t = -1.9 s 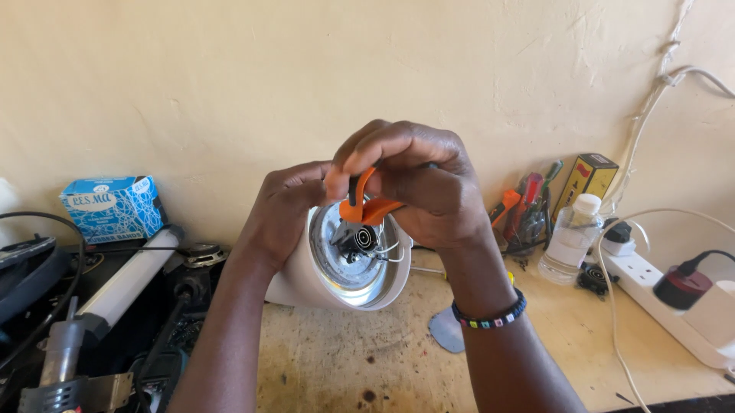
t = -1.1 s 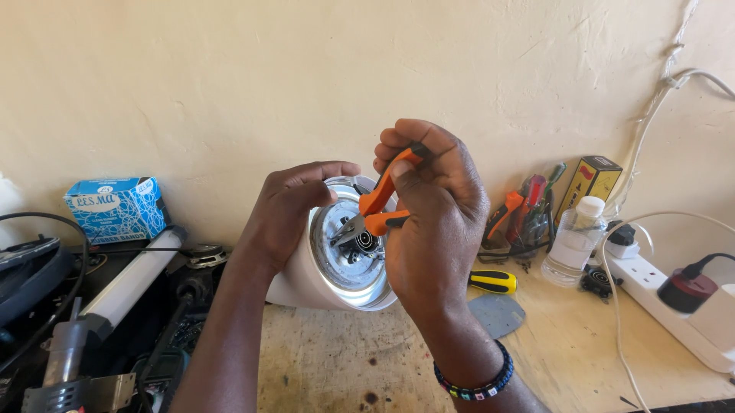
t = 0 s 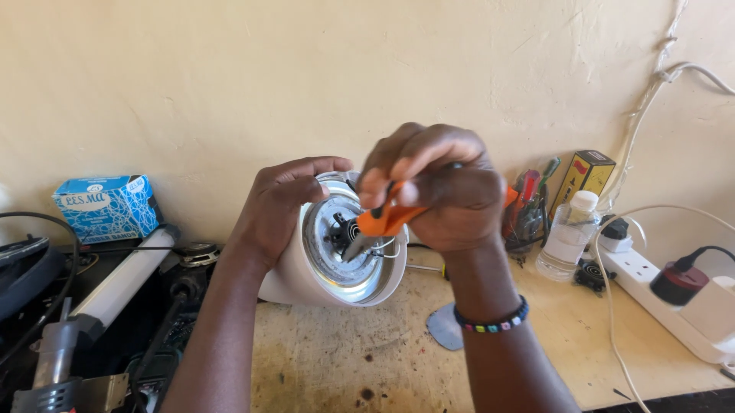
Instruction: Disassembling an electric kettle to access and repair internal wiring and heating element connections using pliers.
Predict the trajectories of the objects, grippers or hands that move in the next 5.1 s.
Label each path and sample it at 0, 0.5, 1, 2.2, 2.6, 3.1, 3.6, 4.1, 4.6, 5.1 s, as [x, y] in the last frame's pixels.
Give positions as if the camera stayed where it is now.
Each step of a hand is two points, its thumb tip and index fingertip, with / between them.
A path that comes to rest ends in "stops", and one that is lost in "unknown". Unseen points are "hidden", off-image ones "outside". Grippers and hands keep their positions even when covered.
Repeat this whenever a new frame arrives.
white electric kettle: [338, 247] [338, 249] [339, 248] [325, 252] stops
orange-handled needle-nose pliers: [382, 220] [439, 214] [427, 261] hidden [457, 292] stops
right hand: [397, 189]/[403, 179] [448, 186]/[463, 174] [415, 243]/[409, 243] [340, 245]/[327, 234] [345, 246]/[329, 239] stops

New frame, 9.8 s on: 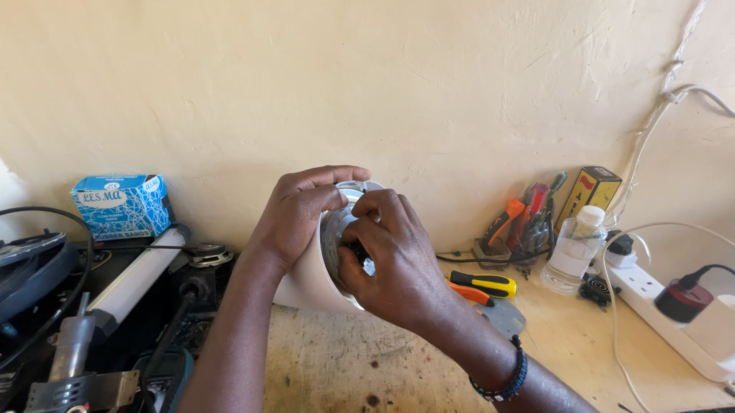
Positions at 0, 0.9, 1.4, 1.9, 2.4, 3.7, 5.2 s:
white electric kettle: [331, 257] [332, 256] [333, 256] [331, 257] [332, 257] [354, 253] [338, 259]
orange-handled needle-nose pliers: [469, 293] [469, 293] [469, 293] [469, 293] [469, 293] [469, 293] [446, 291]
left hand: [345, 198]/[373, 169] [346, 200]/[374, 172] [347, 202]/[377, 172] [346, 202]/[376, 171] [345, 202]/[376, 171] [347, 203]/[372, 175] [308, 220]/[337, 177]
right hand: [345, 247]/[349, 245] [346, 247]/[351, 242] [346, 244]/[349, 247] [347, 243]/[350, 249] [346, 245]/[348, 243] [528, 260]/[536, 268] [452, 308]/[455, 293]

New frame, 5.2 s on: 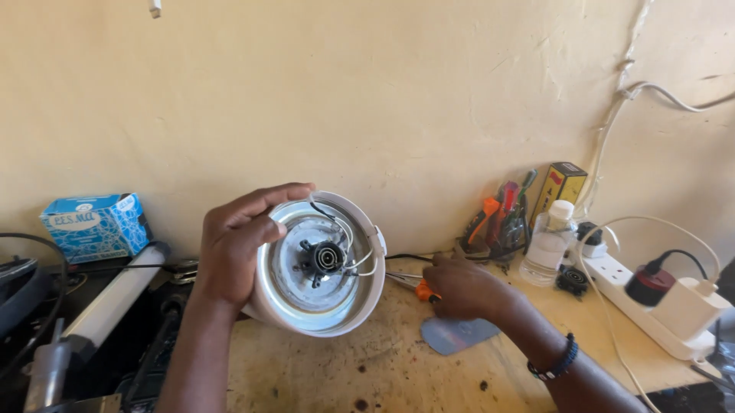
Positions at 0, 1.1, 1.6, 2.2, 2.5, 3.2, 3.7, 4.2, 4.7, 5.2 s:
white electric kettle: [315, 266] [314, 293] [343, 294] [342, 310] [323, 302] [308, 284] stops
orange-handled needle-nose pliers: [425, 290] [420, 286] [421, 309] [426, 279] [431, 256] [406, 229] [388, 219] [382, 224] [388, 218] [387, 242]
left hand: [282, 230]/[310, 186] [270, 266]/[288, 235] [334, 229]/[355, 228] [373, 248]/[384, 246] [339, 238]/[351, 225] [299, 216]/[315, 203] [308, 219]/[313, 202] stops
right hand: [435, 306]/[437, 291] [421, 275]/[430, 276] [435, 321]/[434, 309] [418, 270]/[422, 265] [422, 231]/[422, 218] [380, 207]/[387, 169] [358, 197]/[360, 145] [352, 216]/[350, 155] [345, 240]/[344, 217] [355, 222]/[337, 238]

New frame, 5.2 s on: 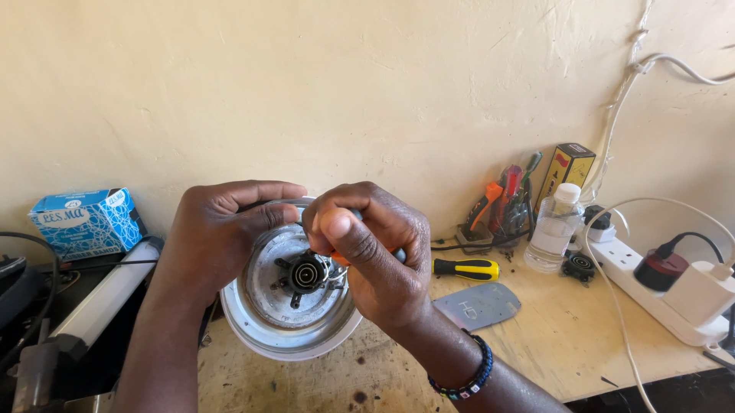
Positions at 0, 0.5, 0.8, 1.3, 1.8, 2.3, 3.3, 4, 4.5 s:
orange-handled needle-nose pliers: [339, 250] [343, 220] [351, 221] [356, 208] [354, 220] [348, 226] [345, 232] [340, 240] [340, 239]
right hand: [335, 217]/[319, 233] [331, 228]/[316, 237] [349, 242]/[328, 243] [348, 186]/[353, 151] [359, 175]/[355, 141] [349, 186]/[347, 143] [365, 191]/[358, 174] [355, 220]/[355, 199] [352, 222]/[338, 201]

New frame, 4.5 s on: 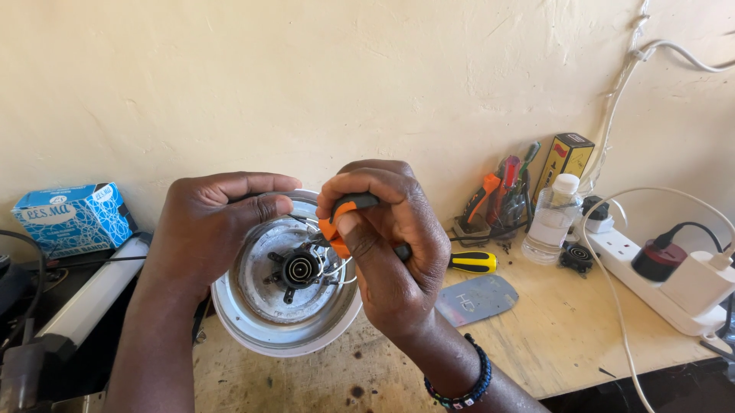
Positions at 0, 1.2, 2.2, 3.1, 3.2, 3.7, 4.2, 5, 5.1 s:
white electric kettle: [288, 274] [297, 277] [294, 274] [294, 275] [294, 276] [294, 276] [296, 273] [304, 274] [305, 275]
orange-handled needle-nose pliers: [333, 233] [338, 227] [337, 211] [351, 222] [351, 226] [349, 234] [356, 209] [399, 254] [398, 254]
left hand: [289, 206]/[295, 187] [298, 206]/[304, 192] [296, 206]/[299, 187] [297, 207]/[302, 187] [295, 207]/[301, 189] [296, 208]/[302, 190] [294, 207]/[300, 188] [307, 205]/[314, 190] [307, 206]/[315, 192]
right hand: [345, 215]/[331, 194] [333, 226]/[321, 222] [350, 153]/[331, 133] [381, 180]/[381, 158] [386, 187]/[389, 165] [385, 209]/[388, 187] [379, 179]/[374, 158] [395, 220]/[385, 220] [395, 221]/[384, 219]

